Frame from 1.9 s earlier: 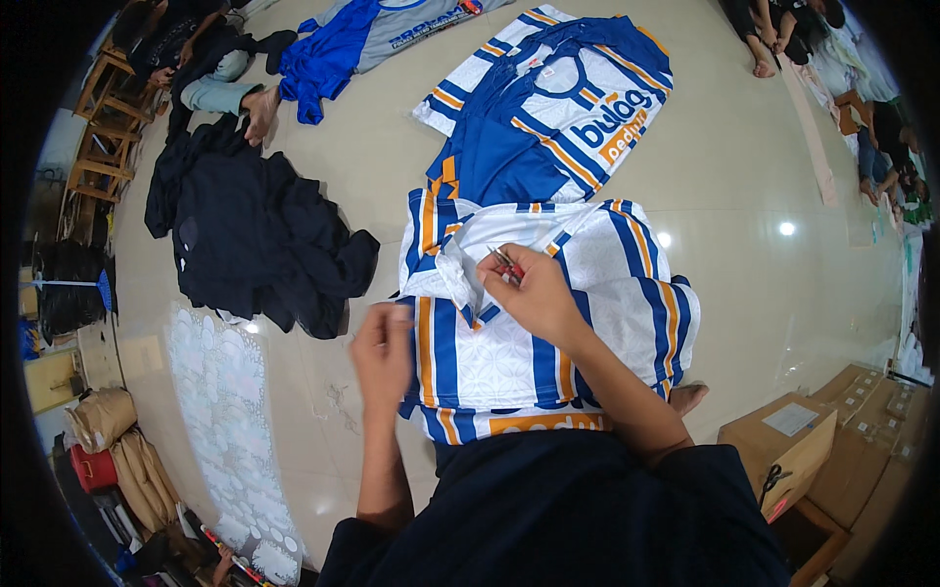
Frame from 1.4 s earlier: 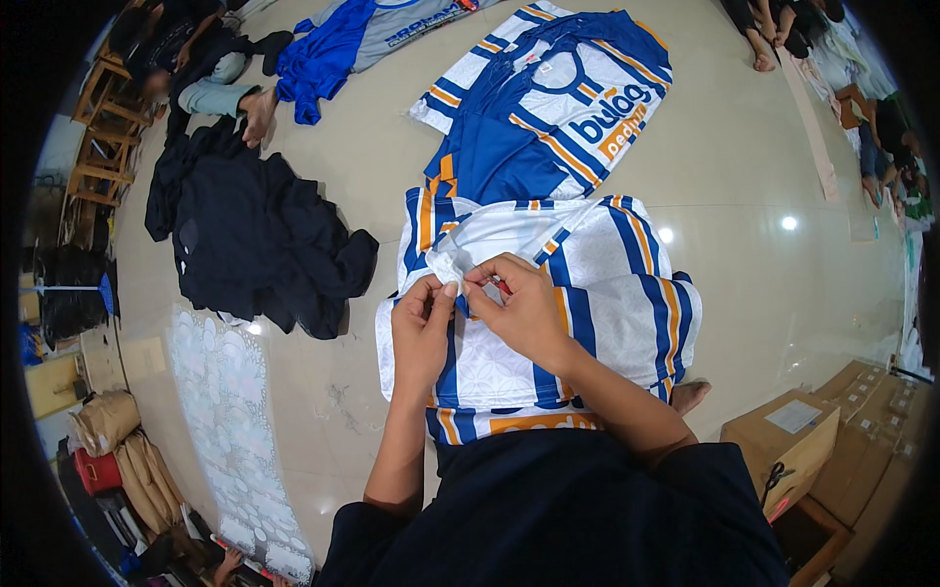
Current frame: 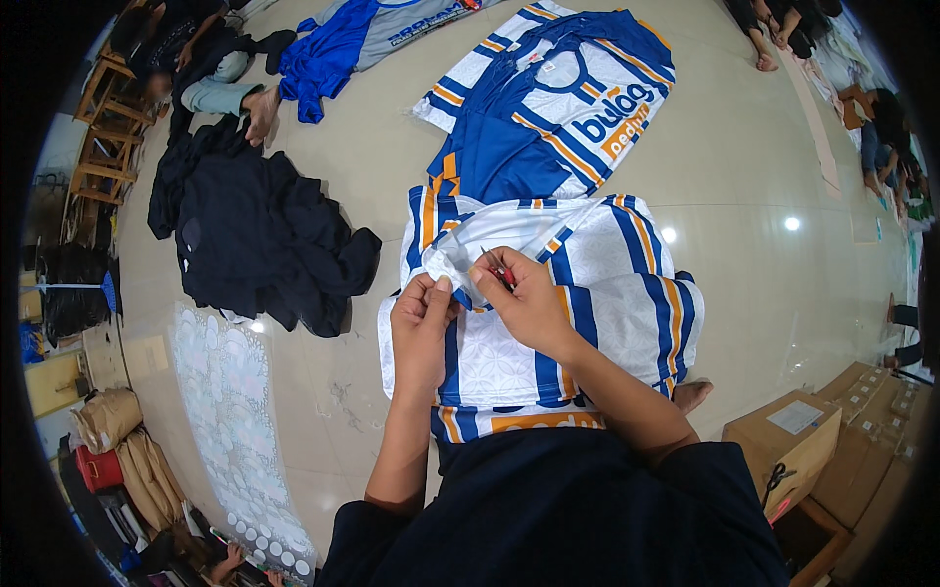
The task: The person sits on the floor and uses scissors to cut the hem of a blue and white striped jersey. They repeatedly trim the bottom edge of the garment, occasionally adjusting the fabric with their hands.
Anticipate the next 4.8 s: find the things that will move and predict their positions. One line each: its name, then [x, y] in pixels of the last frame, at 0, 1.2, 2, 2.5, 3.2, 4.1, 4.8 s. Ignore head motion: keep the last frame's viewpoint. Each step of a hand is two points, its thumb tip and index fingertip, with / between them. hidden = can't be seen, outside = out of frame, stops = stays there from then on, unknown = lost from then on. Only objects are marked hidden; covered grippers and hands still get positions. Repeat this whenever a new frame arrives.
small red thread snips: [501, 269] [471, 295] [460, 290] [503, 278] [493, 285] [469, 295] [470, 300]
left hand: [447, 279]/[451, 281] [431, 284]/[432, 286] [444, 291]/[440, 293] [418, 283]/[420, 288] stops
right hand: [475, 274]/[478, 275] [462, 302]/[467, 279] [465, 296]/[469, 286] [469, 282]/[481, 265] [465, 283]/[468, 285] [457, 305]/[464, 284] [459, 300]/[466, 292]

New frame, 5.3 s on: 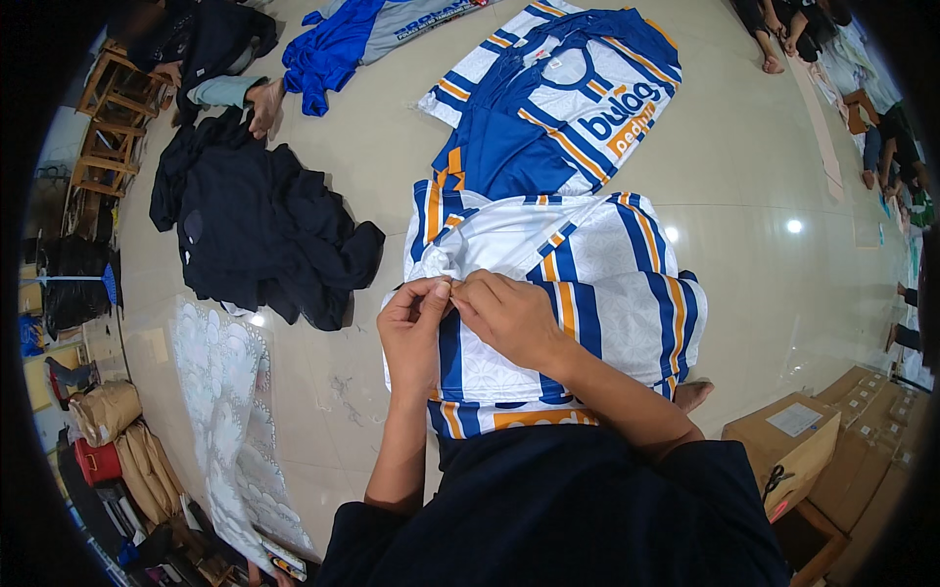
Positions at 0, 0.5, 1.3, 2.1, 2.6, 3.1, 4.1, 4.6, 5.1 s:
white, blue and orange striped jersey: [561, 305] [574, 298] [560, 304] [552, 316] [538, 309] [533, 321] [576, 314] [543, 331] [545, 319]
small red thread snips: [480, 297] [486, 298] [656, 201] [701, 226] [739, 251] [528, 227] [473, 276] [566, 295] [637, 310]
left hand: [441, 286]/[445, 282] [350, 313]/[363, 314] [448, 254]/[437, 261] [343, 362]/[345, 359] [402, 223]/[410, 241] [417, 270]/[418, 260] [431, 292]/[420, 269] [336, 300]/[332, 288] [350, 309]/[341, 279]
right hand: [461, 304]/[467, 295] [478, 306]/[480, 283] [637, 199]/[646, 195] [740, 306]/[739, 307] [717, 249]/[715, 250] [499, 228]/[492, 206] [446, 282]/[452, 269] [506, 281]/[502, 254] [636, 316]/[634, 307]

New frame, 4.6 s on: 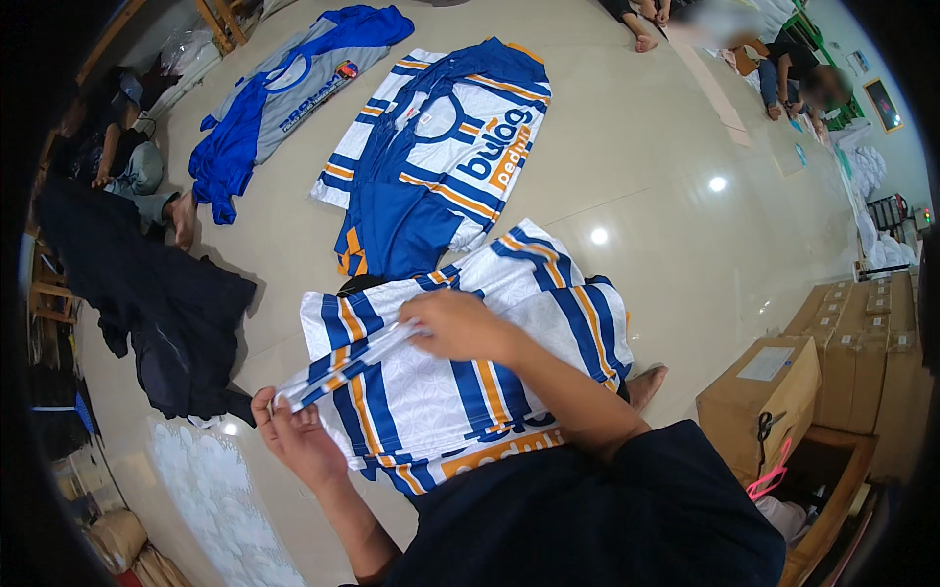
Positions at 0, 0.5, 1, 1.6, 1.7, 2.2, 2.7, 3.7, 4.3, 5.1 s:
white, blue and orange striped jersey: [463, 379] [465, 366] [485, 363] stops
small red thread snips: [473, 340] [550, 331] [561, 300] [562, 279] [564, 273] [573, 265] [568, 260] [572, 265] [550, 301] [554, 296]
left hand: [275, 399]/[269, 389] [293, 403]/[278, 378] [546, 275]/[539, 262] [518, 288]/[511, 288] [520, 281]/[516, 280] [518, 277]/[529, 276] [539, 287]/[541, 273] [519, 267]/[519, 275] stops
right hand: [418, 343]/[409, 319] [551, 337]/[547, 329] [540, 304]/[563, 288] [544, 278]/[540, 271] [546, 270]/[539, 271] [551, 263]/[544, 266] [549, 263]/[544, 258] [550, 261]/[551, 254] [553, 273]/[531, 301] [559, 267]/[543, 294]

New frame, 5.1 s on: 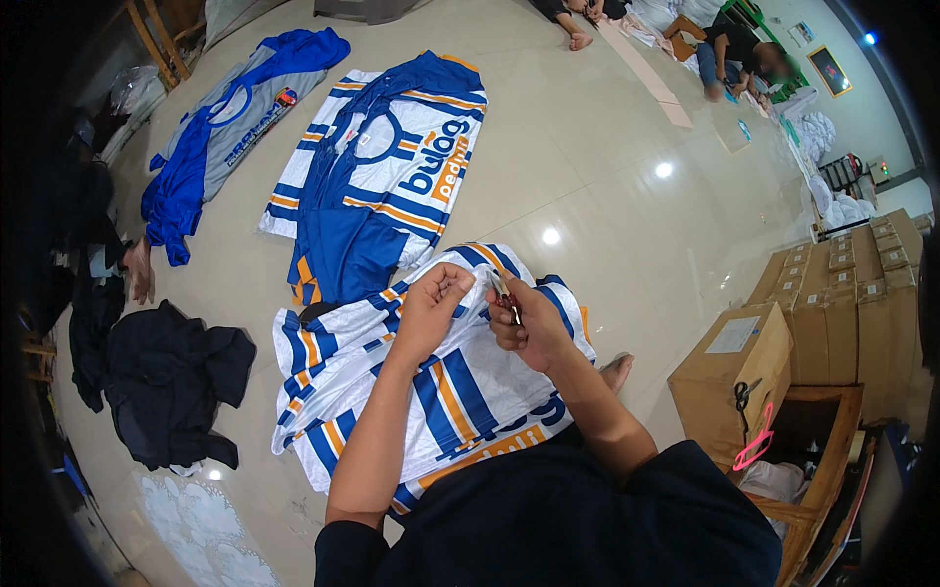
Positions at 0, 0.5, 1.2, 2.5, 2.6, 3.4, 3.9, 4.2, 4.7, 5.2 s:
small red thread snips: [507, 301] [506, 306] [490, 305] [519, 278] [520, 281] [507, 313] [506, 309] [507, 305] stops
right hand: [508, 272]/[495, 300] [508, 282]/[493, 307] [491, 281]/[473, 308] [487, 294]/[489, 283] [494, 298]/[499, 288] [487, 323]/[491, 312] [496, 310]/[503, 291] [496, 304]/[503, 286] [496, 305]/[502, 280] [502, 302]/[509, 286]

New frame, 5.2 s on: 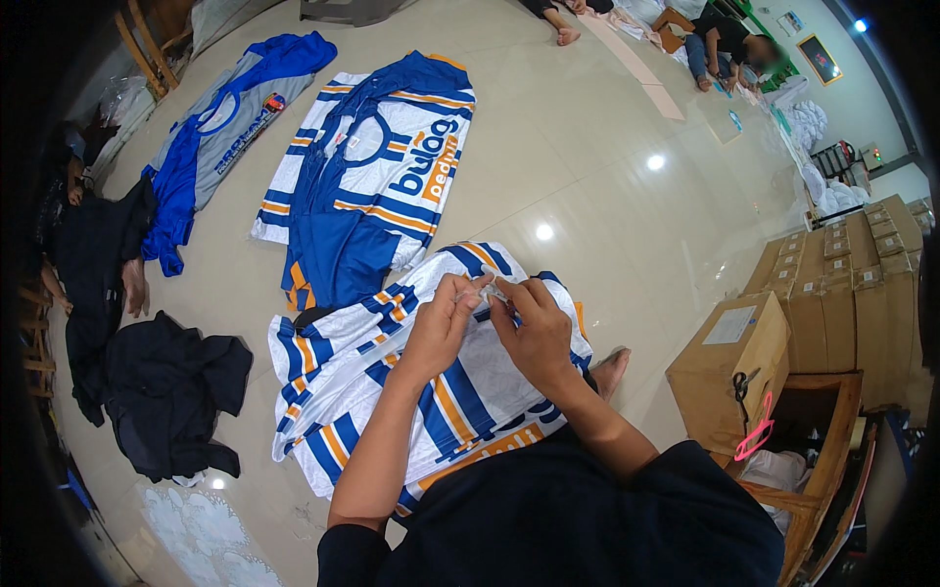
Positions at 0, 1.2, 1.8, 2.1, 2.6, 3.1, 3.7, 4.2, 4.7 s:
white, blue and orange striped jersey: [446, 376] [425, 369] [412, 375] [410, 380] [402, 386] [405, 384] [402, 395] [408, 374] [426, 379]
small red thread snips: [504, 301] hidden [495, 230] [496, 229] [576, 236] [559, 285] [382, 355] [326, 403] [324, 314]
left hand: [475, 292]/[473, 298] [284, 346]/[307, 352] [278, 444]/[266, 432] [291, 436]/[267, 417] [286, 463]/[264, 446] [283, 445]/[298, 442] [274, 445]/[298, 435] [316, 450]/[315, 449] [271, 420]/[273, 430]
right hand: [496, 302]/[502, 286] [533, 271]/[530, 263] [462, 237]/[478, 230] [484, 243]/[491, 238] [565, 246]/[558, 235] [545, 301]/[563, 301] [359, 376]/[353, 359] [324, 435]/[319, 424] [324, 331]/[320, 309]

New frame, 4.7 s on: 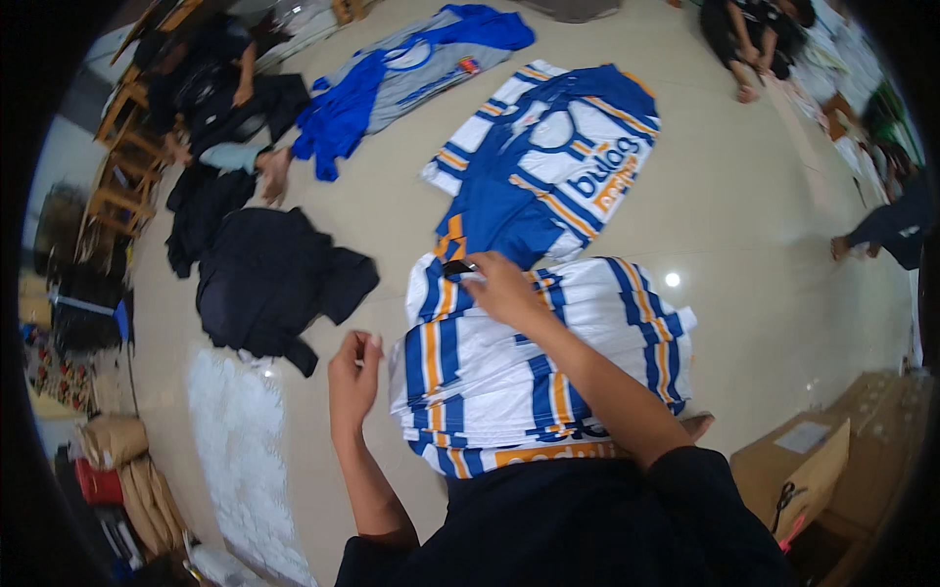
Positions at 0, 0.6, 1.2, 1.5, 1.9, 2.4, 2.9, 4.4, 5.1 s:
white, blue and orange striped jersey: [540, 364] [544, 374] [557, 354] [567, 347] [539, 371] [532, 376] [531, 378] [552, 359] [552, 362]
small red thread snips: [473, 270] [469, 292] [463, 321] [468, 327] [463, 302] [452, 306] [452, 308] [460, 380] [460, 376]
left hand: [383, 341]/[378, 351] [411, 320]/[399, 316] [423, 344]/[405, 334] [431, 346]/[417, 332] [425, 351]/[432, 336] [442, 349]/[436, 346] [402, 350]/[419, 356] [408, 349]/[420, 356] [413, 356]/[427, 363]
right hand: [466, 285]/[470, 265] [492, 335]/[493, 324] [442, 328]/[444, 321] [446, 336]/[446, 329] [445, 312]/[451, 318] [433, 316]/[438, 319] [433, 318]/[436, 317] [450, 356]/[440, 386] [451, 355]/[443, 382]

